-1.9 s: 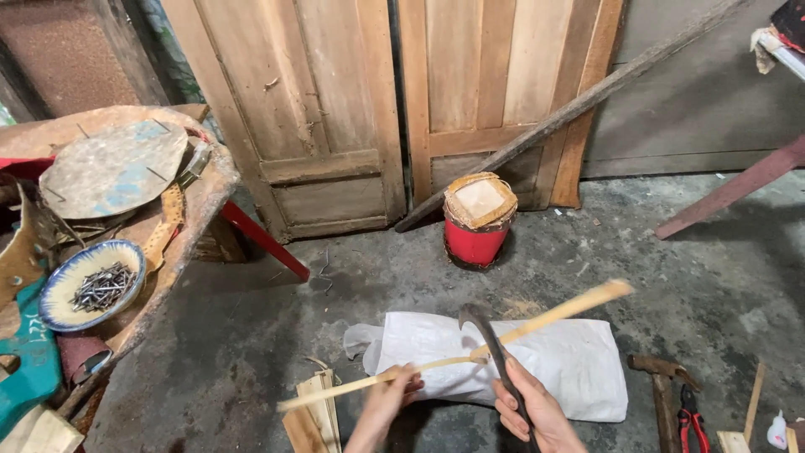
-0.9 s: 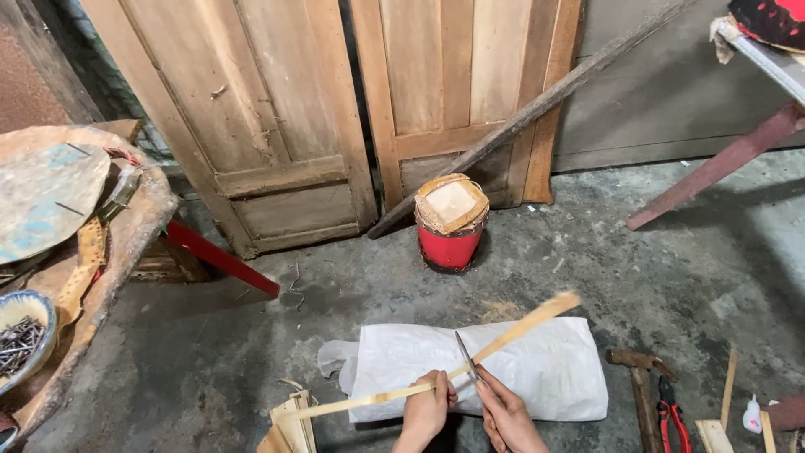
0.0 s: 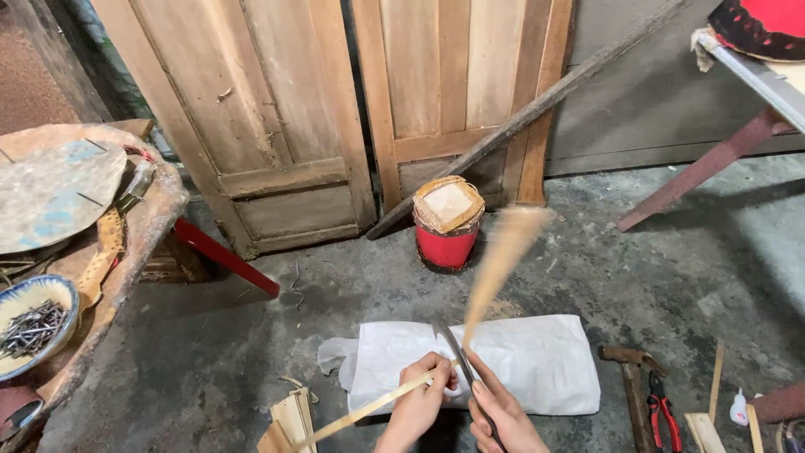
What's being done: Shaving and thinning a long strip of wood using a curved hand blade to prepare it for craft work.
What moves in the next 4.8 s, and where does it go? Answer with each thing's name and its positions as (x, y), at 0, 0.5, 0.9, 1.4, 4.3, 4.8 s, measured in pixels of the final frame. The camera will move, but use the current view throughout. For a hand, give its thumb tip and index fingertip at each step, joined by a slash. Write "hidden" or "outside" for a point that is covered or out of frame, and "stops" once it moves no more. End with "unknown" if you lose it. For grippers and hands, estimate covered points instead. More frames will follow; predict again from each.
long thin wood strip: (455, 364) (465, 365) (459, 364) (475, 359) hidden (480, 369)
dark curved hand blade: (460, 359) (469, 359) (460, 358) (491, 350) hidden hidden
left hand: (447, 360)/(451, 382) (442, 368)/(441, 385) (436, 369)/(439, 383) (431, 371)/(425, 385) unknown
right hand: (476, 387)/(465, 354) (483, 385)/(471, 357) (474, 389)/(465, 359) (505, 372)/(486, 348) unknown

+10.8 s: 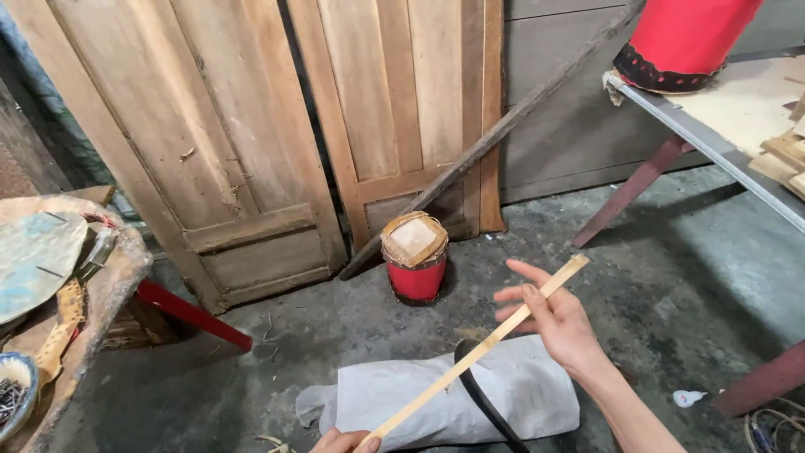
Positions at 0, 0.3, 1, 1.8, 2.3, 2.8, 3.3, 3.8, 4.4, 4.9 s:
long thin wood strip: (468, 360) (460, 354) (471, 326) (424, 374) (434, 392) outside outside outside (472, 448) hidden
left hand: (374, 432)/(378, 444) (354, 435)/(368, 446) (320, 336)/(275, 351) (281, 342)/(318, 331) (300, 334)/(326, 382) (417, 366)/(403, 415) (446, 382)/(437, 417) (456, 402)/(453, 435) (466, 438)/outside (471, 437)/(477, 438)
right hand: (525, 285)/(510, 264) (528, 294)/(509, 286) (551, 286)/(524, 282) (557, 276)/(528, 284) (542, 291)/(536, 266) (505, 344)/(473, 320) (473, 388)/(465, 389) (471, 420)/(482, 428) outside/(442, 451) outside/(432, 419)

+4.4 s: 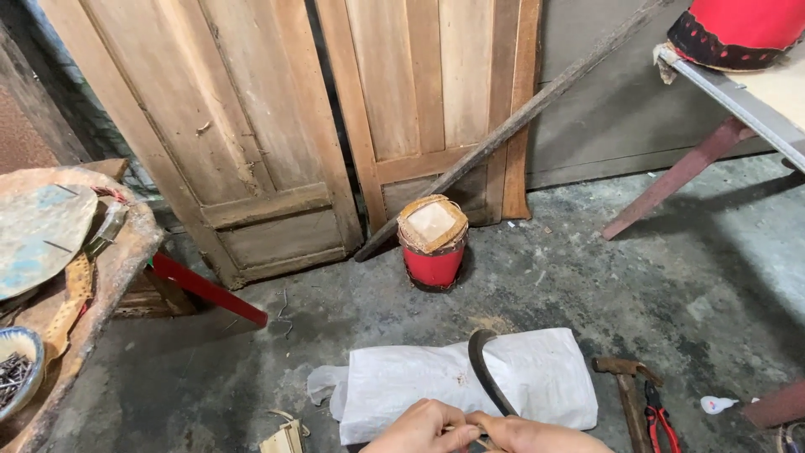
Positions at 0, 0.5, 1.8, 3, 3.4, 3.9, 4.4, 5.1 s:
long thin wood strip: (483, 440) hidden outside outside outside (438, 373) (436, 384) (479, 309)
left hand: (477, 430)/(456, 447) (482, 431)/(489, 431) (449, 375)/(456, 376) (453, 382)/(440, 397) (457, 374)/(443, 385) (418, 323)/(422, 363) (430, 337)/(422, 299) (487, 392)/(458, 300)
right hand: outside/(451, 442) (480, 452)/(443, 408) (479, 386)/(459, 377) (467, 390)/(464, 414) (460, 387)/(465, 406) (514, 316)/(505, 323) (513, 315)/(504, 327) (503, 317)/(495, 330)

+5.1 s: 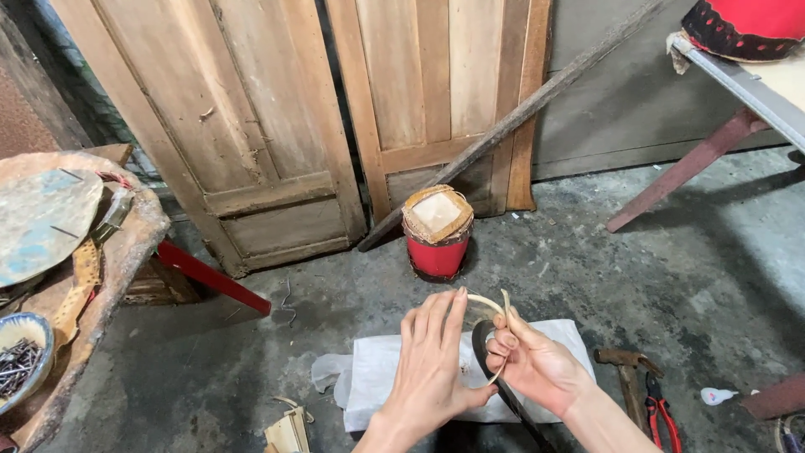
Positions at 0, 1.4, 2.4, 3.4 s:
long thin wood strip: (484, 302) (428, 315) (425, 318) (448, 435)
left hand: (492, 385)/(464, 293) (502, 377)/(489, 358) (500, 374)/(490, 356) (453, 345)/(462, 319)
right hand: (508, 310)/(500, 323) (531, 292)/(521, 301) (532, 286)/(523, 298) (484, 339)/(481, 363)

